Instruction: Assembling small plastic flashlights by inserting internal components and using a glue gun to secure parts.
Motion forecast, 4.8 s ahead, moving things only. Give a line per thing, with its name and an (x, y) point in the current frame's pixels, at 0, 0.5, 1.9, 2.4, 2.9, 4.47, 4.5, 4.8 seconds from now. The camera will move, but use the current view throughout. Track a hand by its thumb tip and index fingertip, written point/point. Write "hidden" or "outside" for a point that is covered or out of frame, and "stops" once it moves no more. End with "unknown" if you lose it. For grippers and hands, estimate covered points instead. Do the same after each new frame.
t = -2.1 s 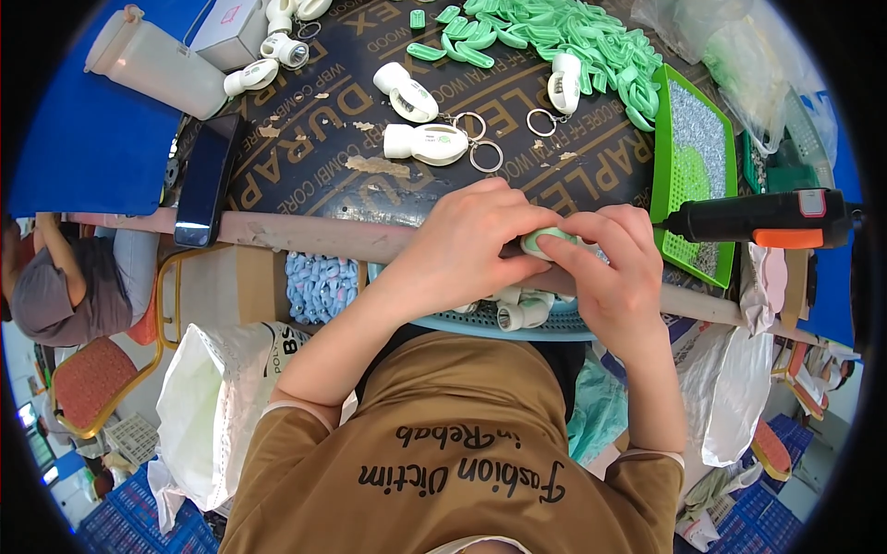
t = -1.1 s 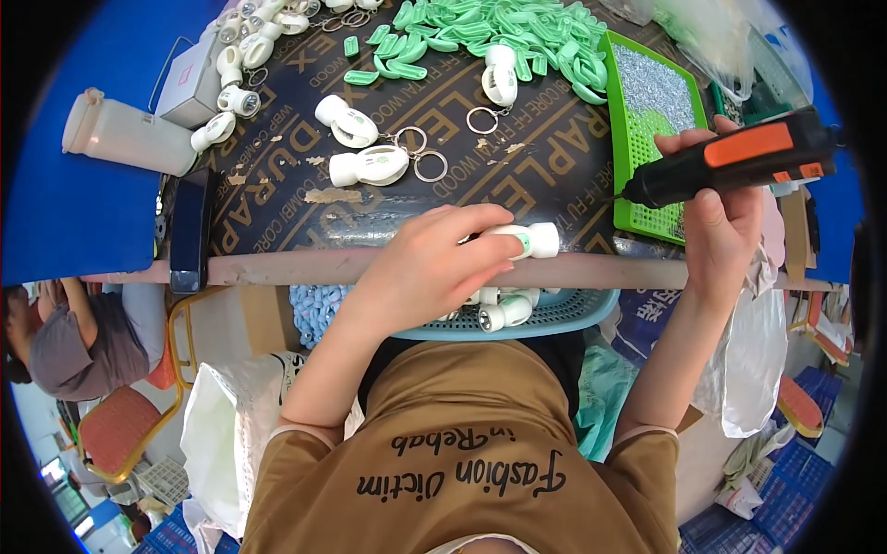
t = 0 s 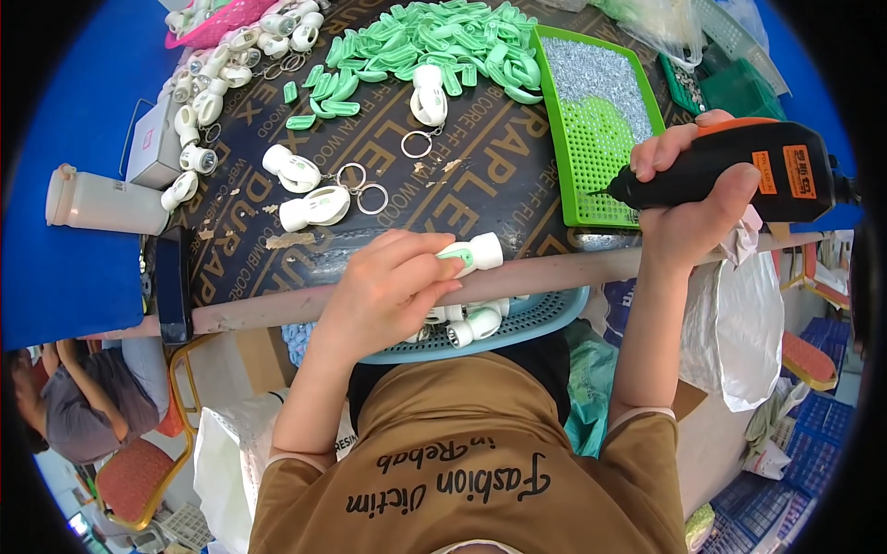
white keychain flashlight with green cover: (468, 255) hidden (476, 254) (481, 255) (480, 253) (483, 292) (483, 291) (470, 289)
black and orange electric screwdriver: (728, 172) hidden (621, 219) (601, 244) (580, 251) (665, 114) stops

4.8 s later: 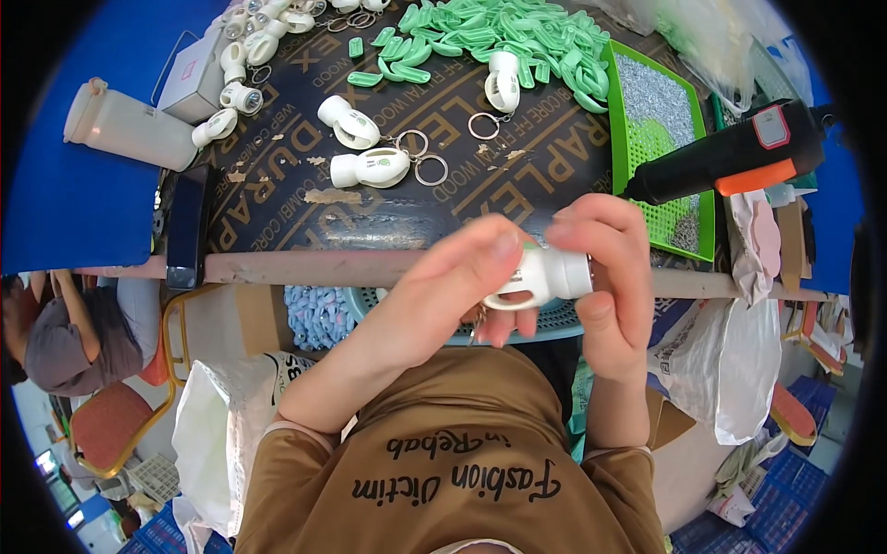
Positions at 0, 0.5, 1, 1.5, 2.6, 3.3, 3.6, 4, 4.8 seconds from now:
white keychain flashlight with green cover: (538, 277) (540, 277) (542, 277) (521, 308) (511, 316) (501, 310) (453, 313) hidden hidden
white keychain flashlight: (502, 82) (502, 82) (502, 82) (502, 82) (502, 82) (502, 82) (502, 82) (498, 81) (495, 233)
left hand: (500, 232)/(531, 254) (527, 278)/(566, 287) (542, 304)/(560, 269) (514, 341)/(543, 263) (498, 351)/(534, 276) (489, 341)/(529, 272) (449, 332)/(451, 299) (451, 336)/(457, 302) (487, 256)/(490, 214)
right hand: (596, 298)/(560, 229) (589, 254)/(543, 220) (599, 273)/(544, 239) (549, 345)/(575, 223) (525, 362)/(553, 235) (526, 350)/(530, 226) (522, 156)/(520, 129) (495, 104)/(512, 70) (522, 236)/(535, 223)

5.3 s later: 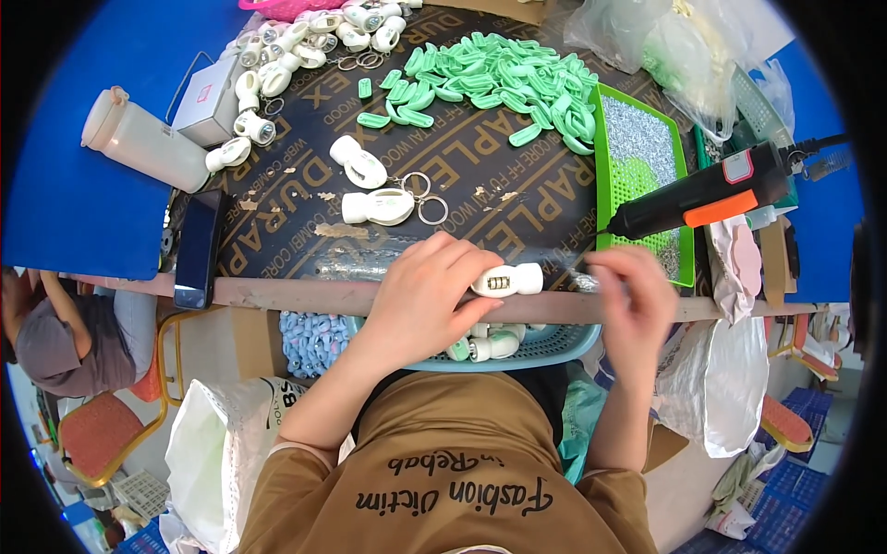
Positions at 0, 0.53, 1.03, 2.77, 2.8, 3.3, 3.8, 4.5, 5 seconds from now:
white keychain flashlight: (507, 281) (509, 280) (504, 281) (483, 284) (483, 284) (495, 284) (517, 280) stops
black and orange electric screwdriver: (700, 194) (700, 194) (700, 194) (700, 194) (700, 194) (700, 194) (700, 194) (757, 252) (744, 244)
green plastic battery cover: (525, 134) (533, 199) (536, 266) (492, 279) (492, 279) (495, 288) (507, 278) stops
left hand: (494, 304)/(494, 265) (494, 304)/(500, 262) (495, 304)/(499, 265) (490, 299)/(497, 263) (490, 298)/(497, 263) (504, 306)/(504, 261) (503, 310)/(508, 287) (501, 305)/(497, 292) (497, 304)/(496, 289)
right hand: (598, 264)/(599, 252) (528, 161)/(516, 143) (551, 280)/(540, 250) (514, 307)/(501, 279) (514, 307)/(501, 279) (525, 291)/(510, 265) (653, 288)/(677, 267) (782, 273)/(779, 200) (754, 260)/(725, 187)

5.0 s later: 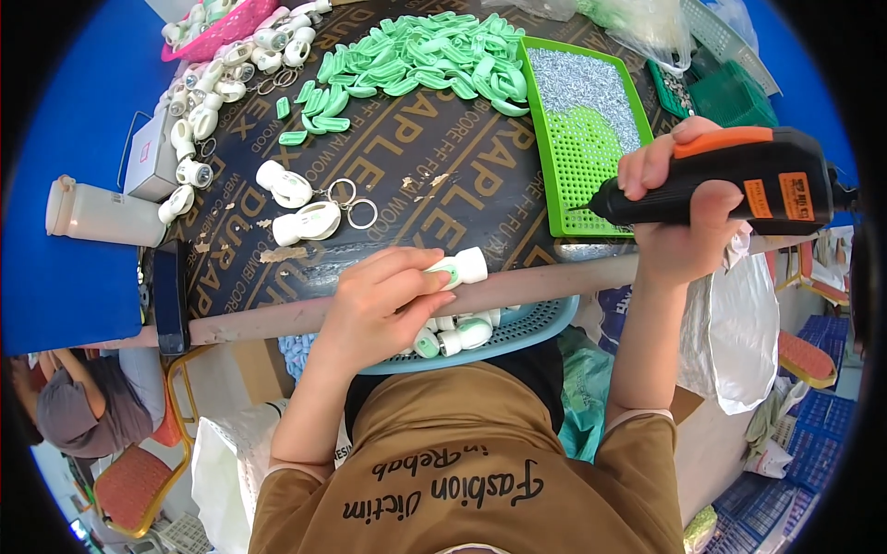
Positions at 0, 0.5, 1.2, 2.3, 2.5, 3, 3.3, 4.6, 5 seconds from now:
black and orange electric screwdriver: (714, 180) (698, 168) (695, 164) (619, 252) (642, 266) (684, 294) (701, 334) (640, 349) (657, 292)
left hand: (447, 297)/(441, 282) (445, 297)/(440, 281) (445, 296)/(441, 281) (456, 297)/(449, 281) (457, 299)/(450, 273) (464, 291)/(458, 244) (480, 321)/(480, 286) (477, 305)/(479, 298) (465, 306)/(454, 229)
right hand: (727, 199)/(677, 115) (669, 132)/(657, 116) (678, 136)/(655, 112) (791, 390)/(605, 165) (791, 441)/(680, 205) (803, 440)/(765, 243) (799, 489)/(801, 317) (589, 482)/(684, 216) (748, 528)/(719, 129)

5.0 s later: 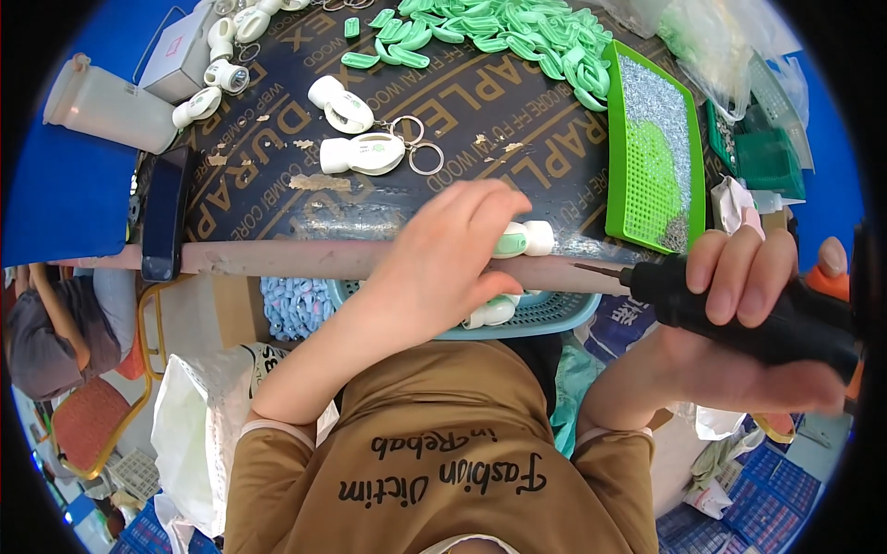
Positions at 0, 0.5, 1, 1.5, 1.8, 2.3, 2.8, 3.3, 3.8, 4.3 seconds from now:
white keychain flashlight: (524, 240) (528, 245) (527, 244) (530, 242) (531, 244) (529, 242) (530, 241) (528, 239) (530, 277) (539, 290)
black and orange electric screwdriver: (741, 312) (721, 291) (708, 286) (707, 279) (704, 281) (675, 277) (659, 276) (706, 253) (737, 193) (738, 181)
green plastic battery cover: (510, 242) (517, 247) (516, 247) (518, 247) (521, 247) (520, 246) (520, 242) (516, 240) (515, 278) (517, 284)
left hand: (511, 282)/(529, 201) (508, 276)/(515, 252) (508, 271)/(511, 253) (509, 272)/(511, 254) (510, 272)/(512, 254) (510, 272)/(513, 255) (510, 268)/(514, 253) (511, 270)/(513, 253) (516, 302)/(512, 280) (521, 306)/(532, 236)
right hand: (784, 501)/(825, 219) (805, 442)/(782, 201) (773, 465)/(752, 193) (776, 424)/(725, 189) (761, 452)/(726, 197) (769, 458)/(707, 195) (771, 430)/(689, 210) (799, 335)/(727, 172) (753, 219)/(754, 152) (570, 332)/(565, 250)

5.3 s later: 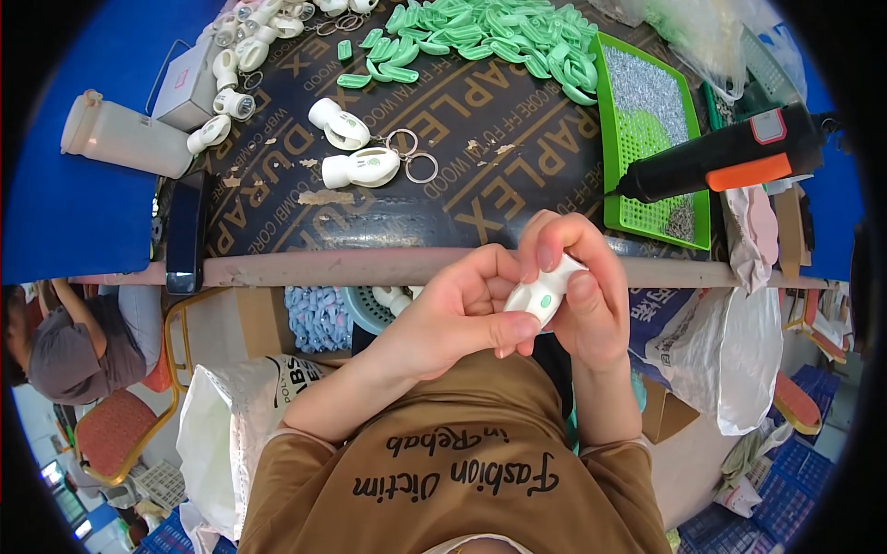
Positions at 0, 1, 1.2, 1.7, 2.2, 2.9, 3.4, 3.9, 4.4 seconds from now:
white keychain flashlight: (543, 294) (536, 315) (536, 315) (527, 304) (518, 297) (490, 333) hidden hidden hidden
left hand: (528, 321)/(535, 280) (523, 345)/(547, 288) (511, 356)/(540, 298) (506, 334)/(532, 290) (499, 320)/(524, 281) (488, 360)/(503, 325) (480, 343)/(492, 321) (345, 99)/(348, 76) (365, 79)/(367, 71)
right hand: (593, 283)/(533, 259) (559, 362)/(572, 207) (557, 381)/(567, 209) (550, 355)/(555, 199) (545, 331)/(541, 193) (560, 308)/(542, 203) (565, 243)/(553, 187) (554, 265)/(555, 281) (558, 271)/(565, 288)

